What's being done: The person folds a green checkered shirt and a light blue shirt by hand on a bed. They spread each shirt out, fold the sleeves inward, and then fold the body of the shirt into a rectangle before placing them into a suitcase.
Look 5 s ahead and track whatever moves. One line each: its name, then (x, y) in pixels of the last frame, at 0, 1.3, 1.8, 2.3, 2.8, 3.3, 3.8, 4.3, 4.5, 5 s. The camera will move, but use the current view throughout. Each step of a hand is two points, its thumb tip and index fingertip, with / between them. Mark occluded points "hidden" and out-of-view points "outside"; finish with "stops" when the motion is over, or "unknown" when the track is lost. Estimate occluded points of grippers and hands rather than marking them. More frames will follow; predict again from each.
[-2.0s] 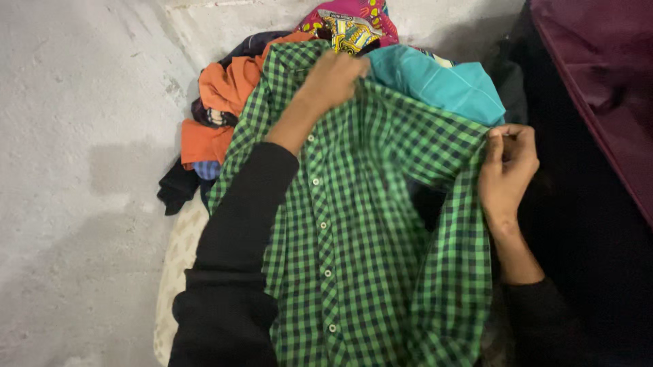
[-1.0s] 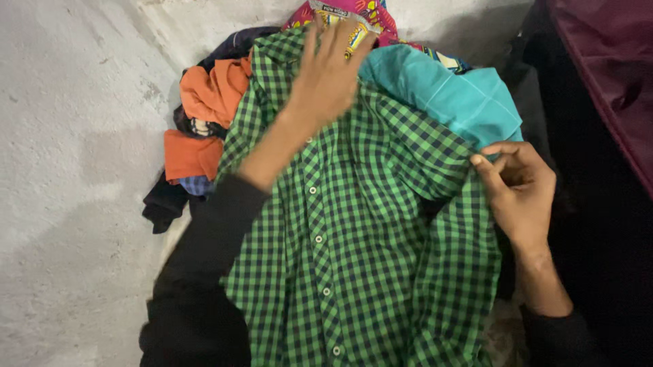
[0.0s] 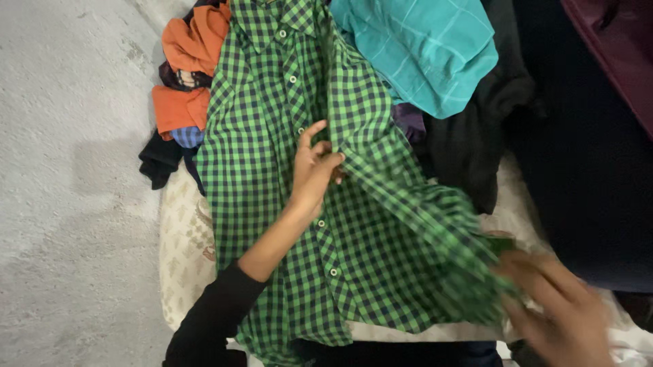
green checkered shirt: (321, 183) (333, 186) (341, 193) (335, 205) (335, 207) (338, 221) (332, 223) (341, 224) (348, 226) (348, 229)
left hand: (340, 154)/(323, 124) (377, 90)/(383, 75) (362, 120)/(355, 114) (400, 96)/(407, 85) unknown
right hand: (494, 285)/(495, 265) (489, 299)/(497, 324) (441, 342)/(443, 312) (480, 299)/(490, 288) (503, 332)/(510, 305) outside/(424, 352) (534, 257)/(534, 239) outside/(435, 342) outside/(411, 352) outside/(427, 356)

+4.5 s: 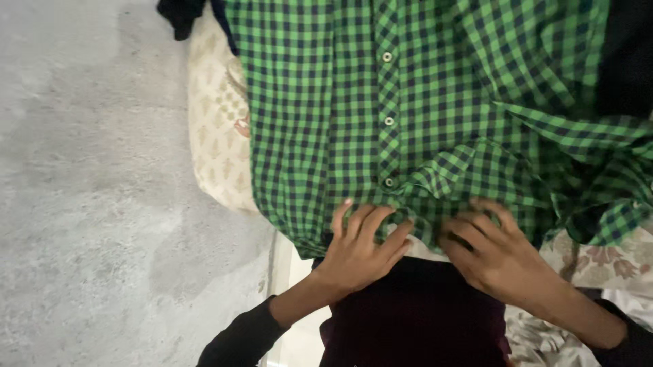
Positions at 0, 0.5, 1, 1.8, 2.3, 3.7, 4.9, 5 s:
green checkered shirt: (408, 97) (404, 105) (395, 84) (398, 91) (392, 91) (386, 67) (388, 44) (395, 21)
left hand: (409, 246)/(408, 225) (395, 260)/(402, 254) (411, 217)/(433, 196) (435, 304)/(444, 271) (503, 288)/(517, 273) (434, 155)/(468, 141) outside outside
right hand: (456, 268)/(449, 245) (490, 272)/(459, 254) (507, 189)/(520, 153) (530, 285)/(550, 268) (550, 276)/(576, 253) (496, 239)/(526, 215) outside outside

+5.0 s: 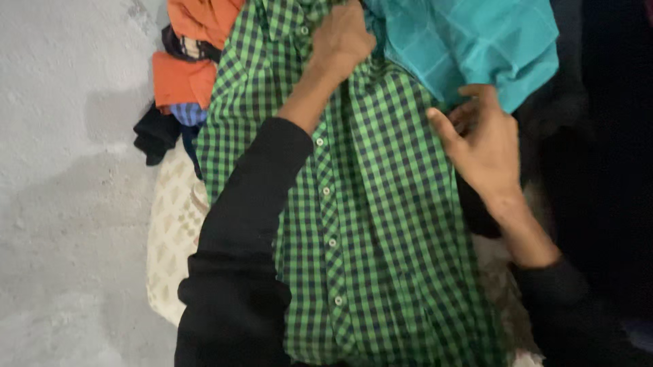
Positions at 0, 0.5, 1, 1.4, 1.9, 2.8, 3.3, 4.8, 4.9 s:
green checkered shirt: (347, 183) (342, 162) (341, 180) (314, 198) (314, 207) (330, 234) (350, 234) (330, 220) (331, 232)
left hand: (361, 23)/outside (370, 6)/outside (302, 121)/(267, 59) (209, 297)/(167, 277) (226, 316)/(199, 301) outside outside (316, 357)/(290, 310) (309, 359)/(285, 309)
right hand: (429, 117)/(463, 95) (437, 109)/(457, 109) (415, 131)/(453, 110) (367, 167)/(367, 110) (228, 154)/(204, 158) (278, 124)/(269, 133) (316, 137)/(310, 142) (228, 130)/(210, 83) (236, 132)/(218, 81)

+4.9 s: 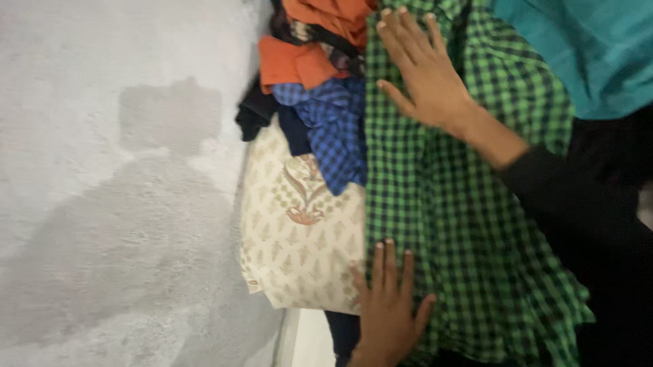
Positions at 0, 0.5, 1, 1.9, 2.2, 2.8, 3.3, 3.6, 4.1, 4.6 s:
green checkered shirt: (459, 183) (485, 203) (485, 211) (455, 193) (441, 195) (435, 195) (440, 218) (437, 224) (450, 231) (452, 247)
left hand: (433, 295)/(409, 252) (521, 179)/(584, 166) (549, 146)/(566, 151) (426, 115)/(432, 110) (419, 145)/(427, 119) (403, 328)/(371, 315) (412, 345)/(413, 335) (354, 328)/(378, 330) (416, 341)/(433, 331) outside
right hand: (380, 82)/(382, 27) (573, 284)/(613, 256) (578, 346)/(593, 335) outside/(446, 334) (511, 313)/(520, 271) (478, 340)/(477, 272) outside/(445, 337) (539, 362)/(481, 317) (523, 363)/(471, 345) outside

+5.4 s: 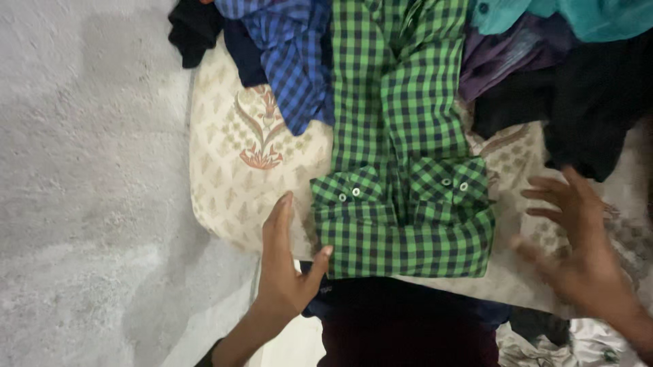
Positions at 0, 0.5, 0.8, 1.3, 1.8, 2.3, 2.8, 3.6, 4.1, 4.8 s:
green checkered shirt: (398, 143) (413, 117) (408, 122) (412, 129) (420, 125) (404, 117) (411, 124) stops
left hand: (329, 245)/(286, 195) (366, 265)/(330, 205) (358, 270)/(321, 214) outside outside outside/(399, 2) outside (400, 6)/outside outside outside
right hand: (509, 240)/(556, 166) (476, 258)/(489, 177) (510, 272)/(534, 196) outside outside outside (443, 7)/outside (447, 4)/(462, 2) (452, 14)/outside (416, 160)/(411, 112)

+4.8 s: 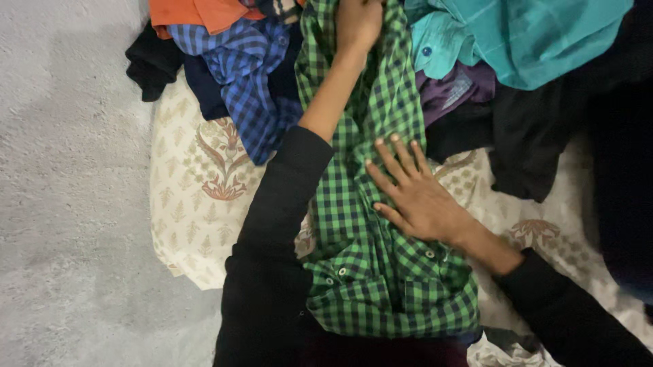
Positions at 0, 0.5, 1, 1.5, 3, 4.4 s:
green checkered shirt: (372, 163) (367, 173) (359, 171) (363, 177) (375, 204) (364, 190)
left hand: outside/(378, 7) (320, 165)/(336, 131) (354, 201)/(361, 169) (310, 338)/(320, 285) (299, 283)/(307, 260) (327, 284)/(288, 246)
right hand: (376, 205)/(370, 160) (400, 201)/(409, 143) (371, 154)/(355, 115) (418, 282)/(404, 207) (449, 295)/(445, 271) (430, 270)/(480, 218)

